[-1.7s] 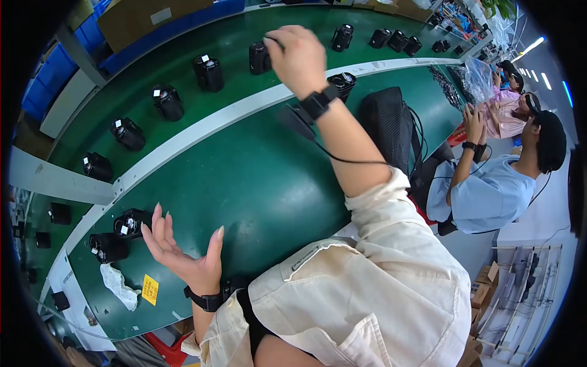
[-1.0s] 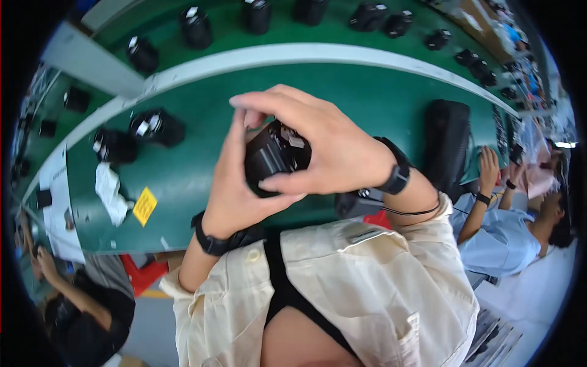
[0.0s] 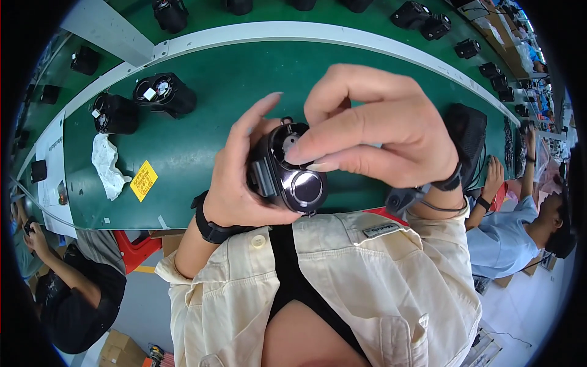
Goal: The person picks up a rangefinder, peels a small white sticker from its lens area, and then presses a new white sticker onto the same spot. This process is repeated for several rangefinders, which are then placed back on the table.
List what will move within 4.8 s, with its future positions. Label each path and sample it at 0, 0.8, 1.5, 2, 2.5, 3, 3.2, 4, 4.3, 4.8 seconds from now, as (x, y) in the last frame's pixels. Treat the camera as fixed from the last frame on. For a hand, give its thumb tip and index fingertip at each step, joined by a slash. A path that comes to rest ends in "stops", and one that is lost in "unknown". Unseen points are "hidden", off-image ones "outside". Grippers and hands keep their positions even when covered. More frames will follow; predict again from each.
black rangefinder: (289, 170) (286, 174) (252, 150) (285, 167) (296, 172) (295, 174) (296, 177) (296, 181) (296, 182) (293, 174)
left hand: (306, 205)/(269, 91) (301, 216)/(272, 106) (270, 158)/(222, 90) (309, 191)/(275, 113) (317, 200)/(290, 120) (319, 192)/(292, 121) (320, 190)/(290, 127) (314, 203)/(295, 134) (313, 206)/(300, 135) (310, 203)/(299, 130)
right hand: (320, 166)/(307, 142) (291, 151)/(300, 145) (259, 140)/(267, 132) (308, 142)/(300, 129) (311, 167)/(298, 140) (309, 172)/(309, 147) (290, 171)/(269, 129) (287, 172)/(250, 125) (288, 171)/(253, 122) (285, 159)/(254, 122)

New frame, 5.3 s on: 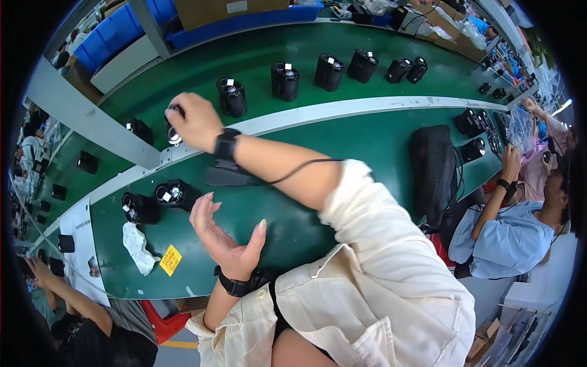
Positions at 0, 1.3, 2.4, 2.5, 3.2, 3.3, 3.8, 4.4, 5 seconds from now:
black rangefinder: (174, 127) (244, 105) stops
black rangefinder: (139, 130) (139, 130) (139, 130) (139, 130) (139, 130) (139, 130) (139, 130) (195, 102) (271, 263)
black rangefinder: (329, 72) (329, 72) (321, 83) (323, 84) (271, 175) (256, 198) (222, 202) (216, 202) (216, 202)
black rangefinder: (363, 65) (363, 59) (322, 61) (324, 62) (244, 153) (228, 173) (194, 178) stops
black rangefinder: (284, 81) (284, 81) (290, 69) (293, 69) (219, 172) (210, 196) (182, 216) stops
black rangefinder: (232, 96) (268, 77) (299, 91) (301, 93) (251, 210) (242, 228) (215, 235) (202, 240) (202, 240)
left hand: (260, 222)/(206, 198) (289, 88)/(246, 71) (283, 73)/(276, 65) (287, 74)/(277, 66) (234, 193)/(210, 180) (228, 212)/(203, 200) (192, 224)/(171, 219) (214, 265)/(157, 257) (302, 268)/(245, 190)
right hand: (168, 113)/(172, 104) (353, 56)/(362, 54) (322, 58)/(316, 57) (322, 59)/(316, 57) (246, 143)/(236, 133) (231, 161)/(223, 147) (201, 169)/(193, 151) (191, 118)/(189, 80) (314, 262)/(270, 237)

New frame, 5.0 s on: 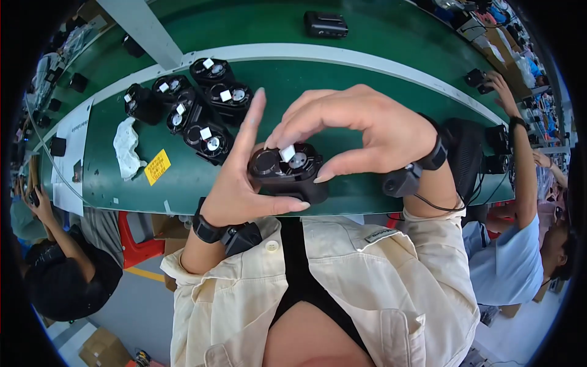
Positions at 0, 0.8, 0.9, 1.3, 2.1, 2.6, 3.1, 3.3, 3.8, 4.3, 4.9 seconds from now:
black rangefinder: (288, 172) (248, 169) (249, 168) (247, 166) (264, 159) (260, 159) (264, 160) (263, 162) (265, 154) (272, 138) (322, 21)
left hand: (310, 205)/(270, 99) (281, 172)/(239, 131) (281, 173)/(241, 130) (280, 170)/(238, 130) (280, 168)/(251, 127) (280, 167)/(247, 130) (283, 174)/(237, 130) (284, 170)/(244, 132) (284, 162)/(242, 125) (295, 155)/(250, 112) (203, 176)/(141, 162)
right hand: (331, 199)/(289, 148) (302, 160)/(300, 151) (302, 156)/(299, 148) (289, 150)/(283, 133) (284, 147)/(265, 127) (278, 151)/(251, 121) (278, 131)/(241, 111) (279, 144)/(247, 116) (281, 124)/(248, 111) (286, 114)/(257, 101) outside

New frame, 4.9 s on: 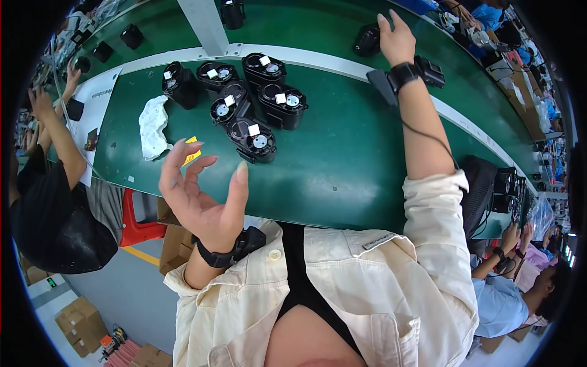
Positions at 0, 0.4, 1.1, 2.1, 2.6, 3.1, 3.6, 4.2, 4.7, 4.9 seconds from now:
black rangefinder: (369, 40) (383, 45) stops
black rangefinder: (283, 106) (285, 102) (329, 176) (329, 172) (330, 173) (322, 166) (327, 165) (328, 163) (325, 164) (354, 172)
left hand: (242, 170)/(182, 143) (263, 165)/(201, 127) (332, 181)/(298, 117) (330, 164)/(285, 116) (329, 165)/(287, 118) (330, 165)/(278, 112) (327, 165)/(277, 112) (327, 163)/(274, 116) (331, 165)/(273, 111) (341, 173)/(287, 113)
right hand: (378, 15)/(386, 9) (295, 115)/(298, 66) (347, 188)/(359, 162) (346, 159)/(351, 142) (350, 165)/(352, 144) (348, 156)/(340, 129) (342, 160)/(345, 140) (329, 168)/(338, 145) (350, 148)/(343, 122) (345, 145)/(319, 119)

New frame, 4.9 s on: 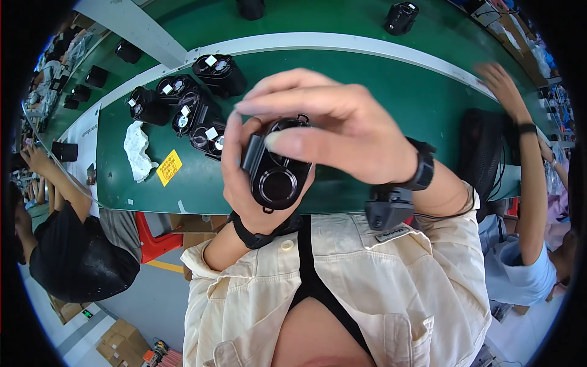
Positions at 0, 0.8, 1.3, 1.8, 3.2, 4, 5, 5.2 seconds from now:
black rangefinder: (277, 165) (282, 154) (332, 120) (365, 1) (390, 9) stops
black rangefinder: (219, 74) (219, 74) (219, 74) (219, 74) (219, 74) (219, 74) (284, 164) (282, 179)
black rangefinder: (250, 8) (250, 8) (250, 8) (250, 8) (311, 168) outside (359, 16) (359, 16)
left hand: (312, 156)/(227, 111) (309, 152)/(215, 112) (298, 139)/(211, 100) (294, 139)/(251, 96) (338, 189)/(266, 90) (233, 188)/(158, 154) (310, 197)/(249, 94) (314, 196)/(245, 91)
right hand: (287, 129)/(254, 109) (286, 107)/(241, 105) (259, 77)/(238, 84) outside (340, 185)/(280, 135) (329, 0)/outside (334, 191)/(289, 122) (329, 200)/(298, 156)

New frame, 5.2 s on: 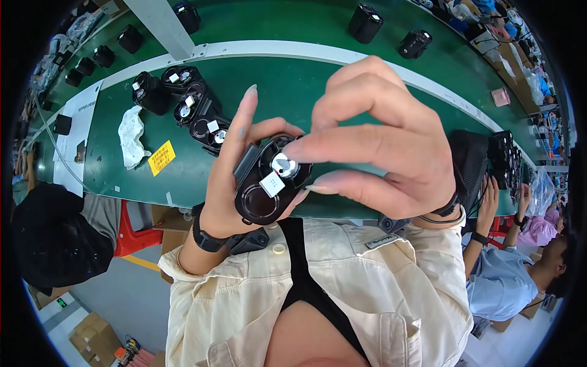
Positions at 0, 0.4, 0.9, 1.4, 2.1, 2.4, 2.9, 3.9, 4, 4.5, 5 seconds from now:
black rangefinder: (271, 180) (281, 187) (280, 146) (282, 151) (263, 140) (297, 138) (273, 141) (347, 14) (348, 20) outside outside
black rangefinder: (181, 78) (181, 78) (181, 78) (181, 78) (181, 78) (181, 78) (181, 78) (181, 78) (181, 78) (179, 75) (191, 47)
left hand: (305, 195)/(255, 86) (305, 202)/(284, 106) (294, 152)/(227, 83) (299, 146)/(225, 87) (289, 142)/(218, 84) (304, 139)/(259, 93) (303, 140)/(256, 90) (303, 173)/(214, 101) (263, 179)/(165, 130) (167, 168)/(111, 159) (180, 170)/(120, 155)
right hand: (325, 192)/(304, 145) (312, 185)/(304, 170) (296, 130)/(295, 115) (287, 118)/(265, 92) (266, 111)/(227, 107) (306, 115)/(272, 109) (294, 99)/(256, 101) (349, 5)/(338, 5) (361, 6)/(360, 5) (192, 62)/(171, 52) (209, 54)/(191, 23)

